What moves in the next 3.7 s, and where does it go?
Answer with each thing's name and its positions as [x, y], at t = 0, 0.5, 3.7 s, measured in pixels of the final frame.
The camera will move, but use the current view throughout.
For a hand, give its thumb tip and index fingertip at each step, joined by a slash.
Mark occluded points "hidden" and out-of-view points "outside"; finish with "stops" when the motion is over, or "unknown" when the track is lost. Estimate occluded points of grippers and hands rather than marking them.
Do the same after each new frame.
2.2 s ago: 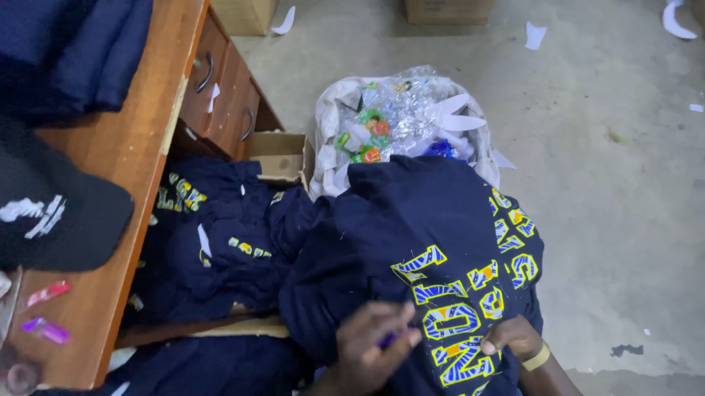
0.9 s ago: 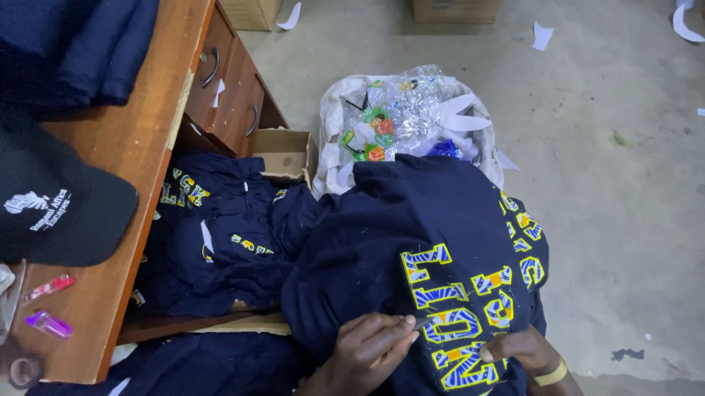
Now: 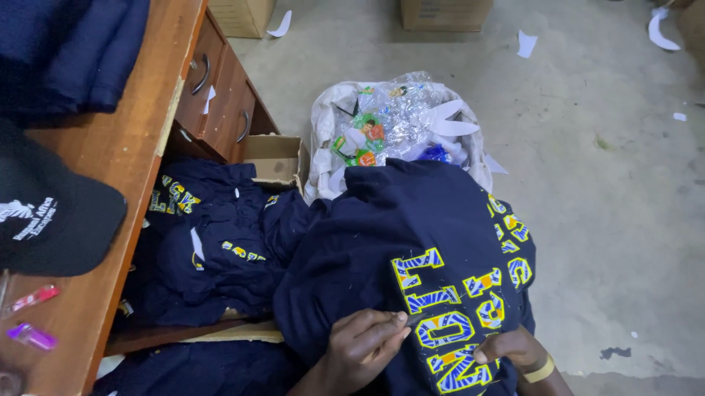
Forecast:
purple-handled thread snips: [408, 321] [435, 342] [416, 317]
left hand: [406, 326]/[402, 318] [448, 342]/[443, 321] [417, 325]/[411, 315]
right hand: [472, 347]/[453, 308] [488, 304]/[472, 280] unknown

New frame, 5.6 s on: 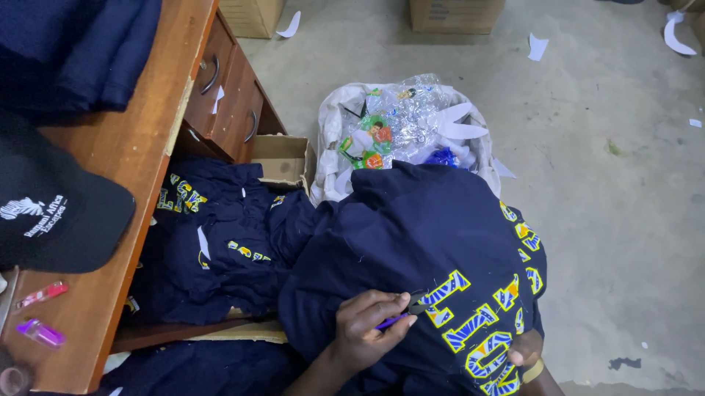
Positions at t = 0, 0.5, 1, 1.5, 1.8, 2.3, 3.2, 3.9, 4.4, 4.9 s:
purple-handled thread snips: [403, 314] [405, 300] [407, 320] [435, 326] [446, 314] [434, 301] [449, 378] [455, 376] [446, 386] [413, 320]
navy ISK LIONS T-shirt: hidden hidden [419, 287] [422, 289] [424, 287] [435, 288] [428, 296] [425, 292] [433, 295] [431, 290]
left hand: [414, 313]/[405, 300] [409, 305]/[404, 300] [425, 318]/[418, 299] [447, 323]/[439, 311] [445, 318]/[443, 313] [443, 298]/[439, 287] [455, 380]/[448, 364] [451, 383]/[450, 378] [455, 387]/[449, 374] [424, 331]/[422, 302]

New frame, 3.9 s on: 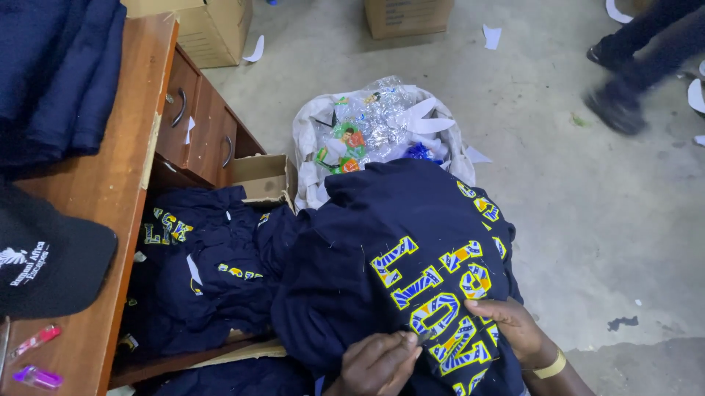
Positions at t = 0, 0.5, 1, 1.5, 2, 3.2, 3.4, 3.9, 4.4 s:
purple-handled thread snips: [420, 339] [412, 349] [377, 296] [398, 259] [400, 337] [386, 348] [388, 339] [392, 328] [394, 343]
navy ISK LIONS T-shirt: [402, 275] [405, 275] [395, 268] [408, 259] [403, 264] stops
left hand: [419, 346]/[414, 341] [420, 349]/[412, 337] [387, 303]/[384, 278] [412, 254]/[401, 234] [420, 348]/[419, 322] [392, 348]/[384, 323] [392, 342]/[386, 316] [389, 337]/[386, 319] [394, 349]/[390, 327]
right hand: [480, 317]/[467, 305] [484, 315]/[465, 300] [457, 277]/[433, 260] [463, 299]/[441, 275] [461, 296]/[427, 281] [466, 296]/[440, 277] [466, 295]/[438, 274] [467, 300]/[434, 282] [467, 293]/[441, 276]

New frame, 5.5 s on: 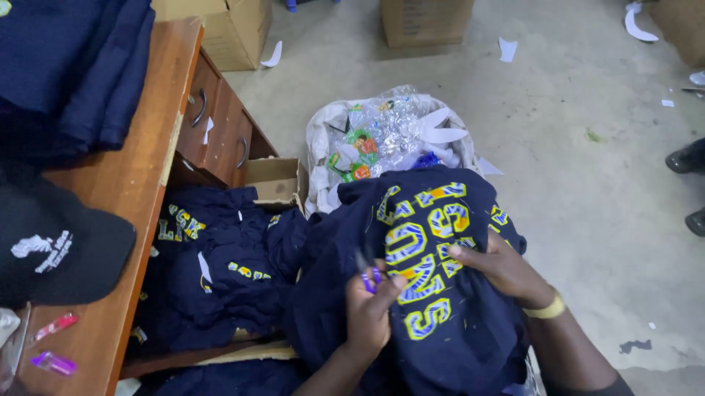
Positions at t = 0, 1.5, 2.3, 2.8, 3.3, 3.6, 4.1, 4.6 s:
purple-handled thread snips: [369, 275] [437, 294] [443, 298] [454, 314] [449, 308] [441, 312] [431, 311] hidden
navy ISK LIONS T-shirt: [416, 264] [440, 246] [446, 242] [442, 240] [428, 242] [430, 244] [435, 249] [429, 264]
left hand: [405, 278]/[406, 264] [438, 301]/[443, 266] [439, 300]/[445, 285] [453, 315]/[451, 298] [447, 313]/[449, 297] [445, 316]/[442, 294] [432, 310]/[448, 295] [403, 261]/[401, 235]
right hand: [449, 248]/[435, 220] [469, 310]/[482, 274] [462, 314]/[472, 284] [457, 316]/[465, 288] [494, 383]/[481, 371] unknown

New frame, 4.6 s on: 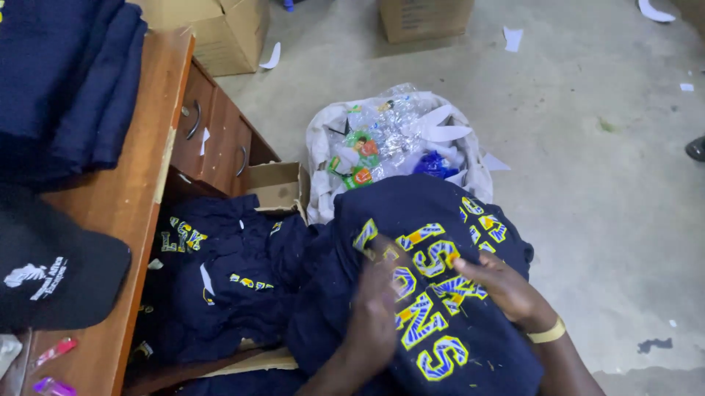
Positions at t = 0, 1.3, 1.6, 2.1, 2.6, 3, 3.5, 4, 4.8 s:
purple-handled thread snips: hidden [420, 286] [424, 287] [374, 292] [356, 322] [337, 352] [311, 393] [300, 283] [282, 106]
navy ISK LIONS T-shirt: [416, 288] [425, 277] [421, 278] [394, 257] [385, 250] [375, 266] [532, 276] stops
navy ISK LIONS T-shirt: [219, 298] [219, 298] [219, 298] [219, 298] [208, 307] [149, 303] [334, 308] [379, 322] [373, 301]
left hand: [387, 286]/[385, 258] [423, 294]/[432, 279] [427, 298]/[432, 283] [382, 297]/[389, 269] [229, 298]/[225, 282] [195, 319]/[215, 296] [311, 337]/[317, 341] [282, 354]/[302, 337] [289, 106]/[296, 69]
right hand: [465, 274]/[451, 259] [481, 299]/[478, 263] [490, 289]/[483, 259] unknown

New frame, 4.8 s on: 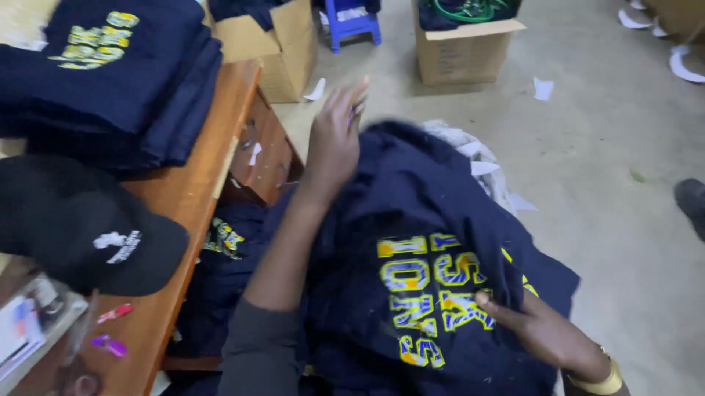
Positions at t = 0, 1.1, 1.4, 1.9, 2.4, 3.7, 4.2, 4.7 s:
purple-handled thread snips: [352, 114] [376, 229] [362, 224] [391, 270] [412, 304] [428, 309] [434, 309] [437, 310]
navy ISK LIONS T-shirt: [413, 264] [449, 274] [449, 250] [435, 263] [431, 286] [431, 292] stops
left hand: [357, 115]/[367, 88] [391, 225]/[376, 207] [379, 195]/[381, 199] [437, 275]/[442, 255] [422, 320]/[430, 294] [425, 318]/[430, 303] [428, 318]/[434, 303] [422, 315]/[435, 304]
right hand: [478, 305]/[469, 286] [498, 246]/[484, 237] [514, 255]/[487, 251] [484, 307]/[472, 284] [491, 322]/[463, 315] [488, 326]/[475, 317] [482, 350]/[483, 335] [488, 344]/[484, 332]

